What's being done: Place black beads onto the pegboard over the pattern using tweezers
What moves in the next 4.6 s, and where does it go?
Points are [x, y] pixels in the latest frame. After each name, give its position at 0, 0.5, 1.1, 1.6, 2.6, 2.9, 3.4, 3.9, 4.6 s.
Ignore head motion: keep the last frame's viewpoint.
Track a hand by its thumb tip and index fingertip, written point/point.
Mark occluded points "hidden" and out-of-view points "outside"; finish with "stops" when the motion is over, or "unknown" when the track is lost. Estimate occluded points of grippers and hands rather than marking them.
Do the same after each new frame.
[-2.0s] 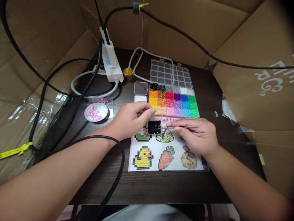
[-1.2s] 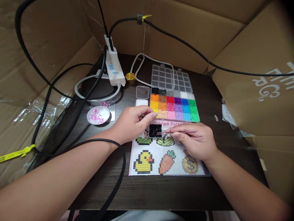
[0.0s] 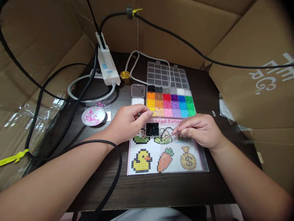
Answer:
pink tweezers: [186, 128] [185, 129] [185, 129] [176, 128] [174, 127] [175, 127] [184, 126] [186, 127] [185, 128]
right hand: [179, 132]/[176, 133] [176, 133]/[173, 134] [177, 134]/[173, 134] [171, 129]/[166, 129] [168, 129]/[163, 129] [169, 128]/[165, 128] [180, 127]/[178, 126] [178, 131]/[175, 132] [176, 133]/[173, 133]

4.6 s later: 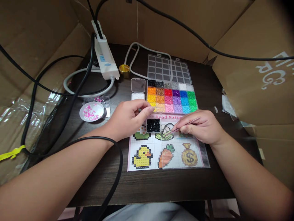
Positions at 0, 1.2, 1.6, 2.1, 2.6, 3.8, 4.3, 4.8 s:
pink tweezers: [187, 124] [178, 123] [179, 124] [178, 124] [179, 123] [187, 124] [186, 125] [200, 111]
right hand: [178, 129]/[175, 129] [173, 124]/[169, 124] [173, 125]/[169, 124] [174, 125]/[169, 125] [174, 124]/[169, 124] [180, 128]/[177, 129] [179, 130]/[176, 131] [206, 107]/[201, 107]

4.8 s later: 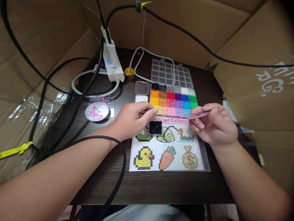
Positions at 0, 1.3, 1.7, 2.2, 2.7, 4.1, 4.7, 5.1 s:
pink tweezers: [202, 114] [182, 133] [181, 134] [181, 133] [179, 133] [183, 134] [181, 133] [180, 134]
right hand: [208, 111]/[203, 111] [174, 134]/[170, 134] [173, 135]/[169, 135] [173, 134]/[169, 134] [171, 135]/[168, 135] [172, 136]/[169, 134] [171, 135]/[167, 133] [170, 136]/[165, 135]

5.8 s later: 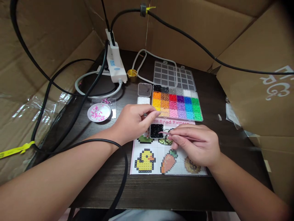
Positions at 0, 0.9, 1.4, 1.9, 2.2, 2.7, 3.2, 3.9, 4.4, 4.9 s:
pink tweezers: [184, 136] [198, 151] [196, 152] [197, 151] [199, 148] [184, 140] [183, 141] [182, 141] [182, 141] [196, 143]
right hand: [174, 138]/[169, 136] [188, 150]/[184, 148] [187, 150]/[182, 150] [188, 151]/[184, 148] [185, 147]/[180, 144] [175, 140]/[170, 138] [173, 141]/[169, 139] [172, 140]/[168, 137] [173, 141]/[168, 139] [183, 140]/[180, 137]

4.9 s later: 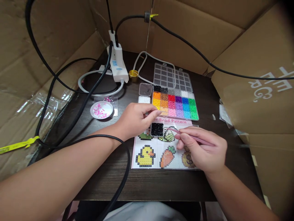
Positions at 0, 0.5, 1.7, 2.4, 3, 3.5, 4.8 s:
pink tweezers: [193, 138] [195, 144] [194, 143] [198, 141] [203, 137] [205, 136] [210, 132]
clear square pegboard: [182, 145] [182, 145] [182, 145] [187, 145] [192, 145] stops
right hand: [181, 136]/[178, 133] [187, 143]/[184, 142] [185, 143]/[183, 143] [191, 141]/[189, 139] [196, 138]/[194, 135] [198, 136]/[196, 133] [205, 131]/[202, 128]

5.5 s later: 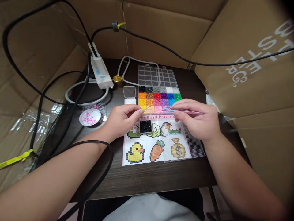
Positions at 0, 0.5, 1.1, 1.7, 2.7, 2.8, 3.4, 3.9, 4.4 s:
pink tweezers: [183, 110] [188, 109] [209, 97] [209, 95] [178, 116] [179, 117] [185, 122] [206, 106] [200, 95]
small clear box of black beads: [146, 126] [145, 126] [145, 125] [145, 126] [149, 131] [149, 131] [141, 127] stops
left hand: [144, 111]/[142, 116] [143, 111]/[143, 114] [143, 112]/[142, 115] [142, 111]/[140, 116] [144, 109]/[142, 118] [145, 110]/[142, 118] [139, 107]/[135, 116] stops
right hand: [174, 112]/[172, 108] [179, 111]/[179, 105] [204, 97]/[202, 87] [214, 93]/[206, 83] [178, 131]/[171, 127] [179, 132]/[172, 128] [184, 136]/[177, 131] [201, 122]/[197, 105] [201, 96]/[194, 87]

